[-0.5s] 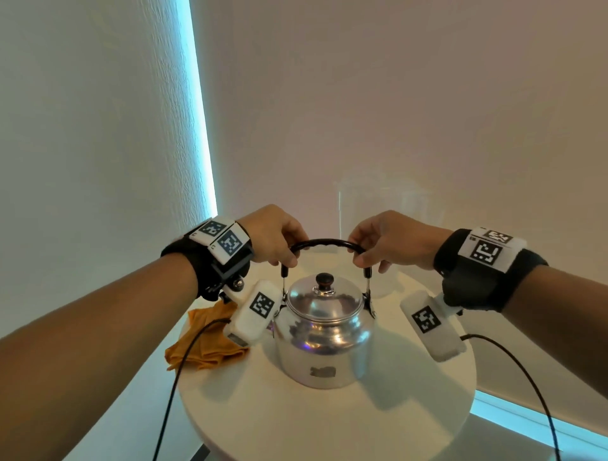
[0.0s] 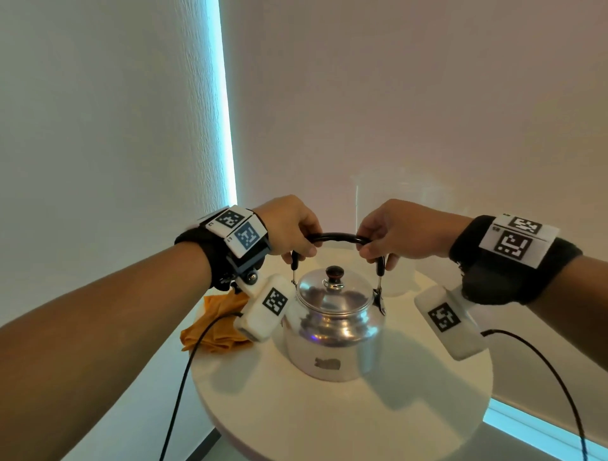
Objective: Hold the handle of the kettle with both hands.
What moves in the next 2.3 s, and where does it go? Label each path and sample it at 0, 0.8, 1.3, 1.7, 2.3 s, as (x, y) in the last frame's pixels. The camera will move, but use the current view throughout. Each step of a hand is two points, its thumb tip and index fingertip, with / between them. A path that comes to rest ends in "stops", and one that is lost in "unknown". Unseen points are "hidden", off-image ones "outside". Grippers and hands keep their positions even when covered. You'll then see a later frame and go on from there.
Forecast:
silver kettle with black handle: (333, 321) (305, 251) (298, 252) stops
left hand: (317, 250)/(321, 245) (296, 205)/(297, 202) (289, 206)/(290, 204) stops
right hand: (358, 250)/(357, 252) (326, 194)/(329, 196) (313, 200)/(317, 196) (316, 199)/(320, 197) (320, 202)/(321, 205)

